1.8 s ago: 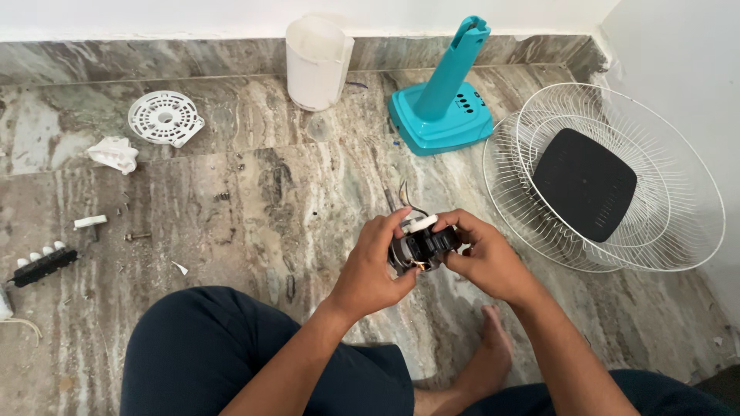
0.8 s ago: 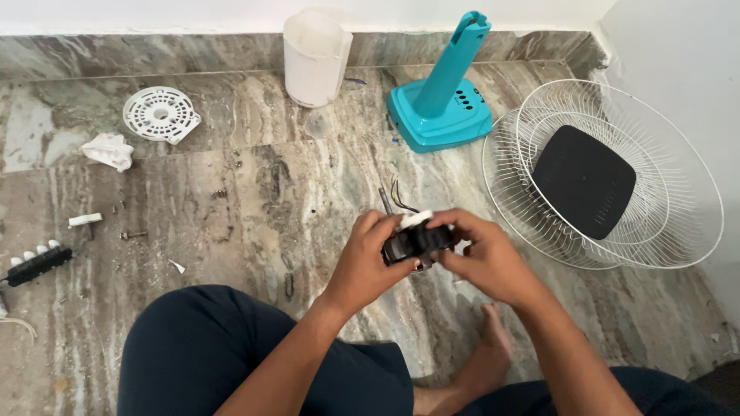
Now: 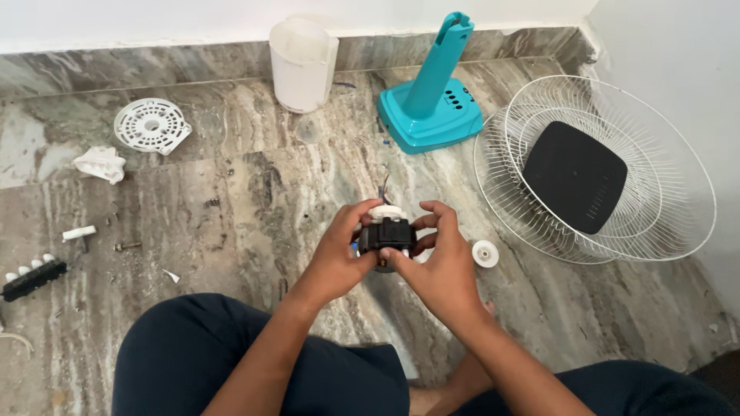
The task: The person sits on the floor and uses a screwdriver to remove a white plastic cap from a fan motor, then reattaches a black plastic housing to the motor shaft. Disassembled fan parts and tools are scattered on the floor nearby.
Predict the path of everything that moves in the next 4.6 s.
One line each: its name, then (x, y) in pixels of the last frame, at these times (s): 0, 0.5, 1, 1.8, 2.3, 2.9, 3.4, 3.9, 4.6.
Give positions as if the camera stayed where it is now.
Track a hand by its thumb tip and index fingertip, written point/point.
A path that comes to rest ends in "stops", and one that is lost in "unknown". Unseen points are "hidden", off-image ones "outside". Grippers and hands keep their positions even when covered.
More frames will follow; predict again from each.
metal fan motor with wires: (377, 250) (378, 249) (382, 245) (382, 245) (385, 247) (390, 245) (388, 245) (392, 251) (376, 240)
black gearbox housing with white gear and knob: (391, 235) (386, 233) (385, 233) (384, 232) (389, 234) (409, 231) (409, 234) (415, 239) (412, 206)
left hand: (382, 253)/(380, 203) (376, 255)/(376, 205) (379, 255)/(377, 201) (380, 254)/(375, 200) (376, 255)/(380, 200) (391, 250)/(386, 220) (393, 249)/(388, 221) (392, 250)/(389, 223) (379, 236)/(377, 218)
right hand: (386, 257)/(425, 204) (401, 282)/(439, 185) (379, 268)/(409, 208) (396, 259)/(429, 207) (407, 260)/(413, 202) (420, 250)/(429, 193) (415, 256)/(427, 188) (452, 248)/(452, 186) (263, 160)/(269, 155)

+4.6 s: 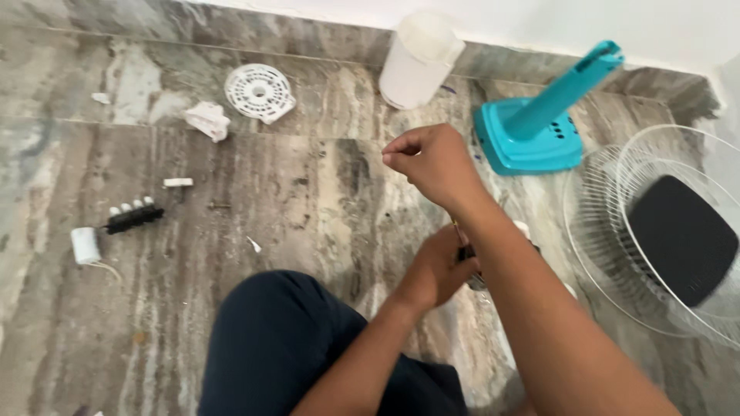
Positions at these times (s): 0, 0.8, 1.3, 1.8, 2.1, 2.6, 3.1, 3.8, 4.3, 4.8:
metal fan motor with wires: (475, 266) (521, 269) (497, 262) (486, 259) (490, 267) (493, 270) (497, 268) (486, 268) stops
black gearbox housing with white gear and knob: (526, 242) (550, 265) (534, 263) (516, 260) (520, 269) (515, 271) (522, 277) (510, 280) (517, 282) (522, 280)
small metal screw: hidden (322, 156) (366, 84) (519, 228) (504, 244) hidden hidden hidden hidden hidden
left hand: (482, 263)/(480, 243) (526, 276)/(527, 254) (497, 273)/(500, 246) (492, 267)/(496, 239) (495, 274)/(501, 246) (500, 277)/(513, 248) (497, 274)/(506, 244) (484, 267)/(504, 244) (488, 274)/(502, 247) (491, 276)/(503, 251)
right hand: (387, 159)/(390, 154) (327, 161)/(329, 154) (373, 87)/(373, 84) (530, 237)/(528, 228) (515, 252)/(514, 242) (511, 276)/(509, 249) (531, 257)/(528, 254) (526, 266)/(518, 265) (530, 264)/(522, 263) (534, 244)/(534, 230)

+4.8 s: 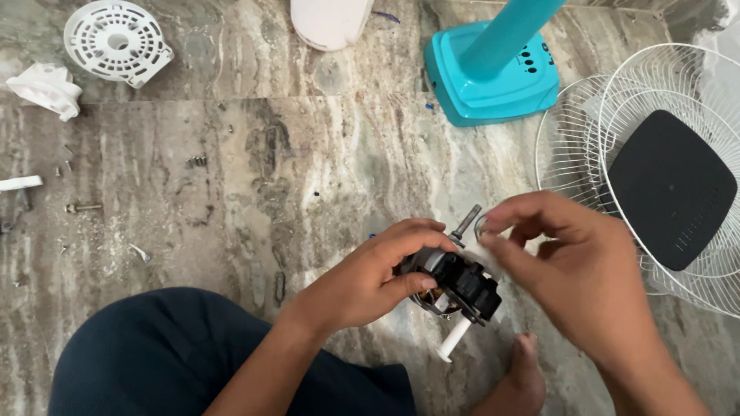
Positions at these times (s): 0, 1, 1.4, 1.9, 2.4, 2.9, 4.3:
metal fan motor with wires: (434, 281) (434, 242) (436, 236) (463, 240) (454, 236) (468, 249) (452, 262)
black gearbox housing with white gear and knob: (474, 290) (475, 228) (440, 193) (460, 208) (468, 219) (466, 242) (461, 255)
left hand: (435, 286)/(451, 251) (449, 257)/(423, 226) (442, 263)/(408, 210) (446, 276)/(450, 239) (422, 249)/(414, 226) (462, 289)/(492, 216) (448, 304)/(488, 224)
right hand: (489, 242)/(491, 221) (490, 248)/(469, 219) (468, 232)/(457, 230) (490, 214)/(480, 213) (496, 220)/(484, 229) (493, 221)/(485, 233) (477, 229)/(471, 219)

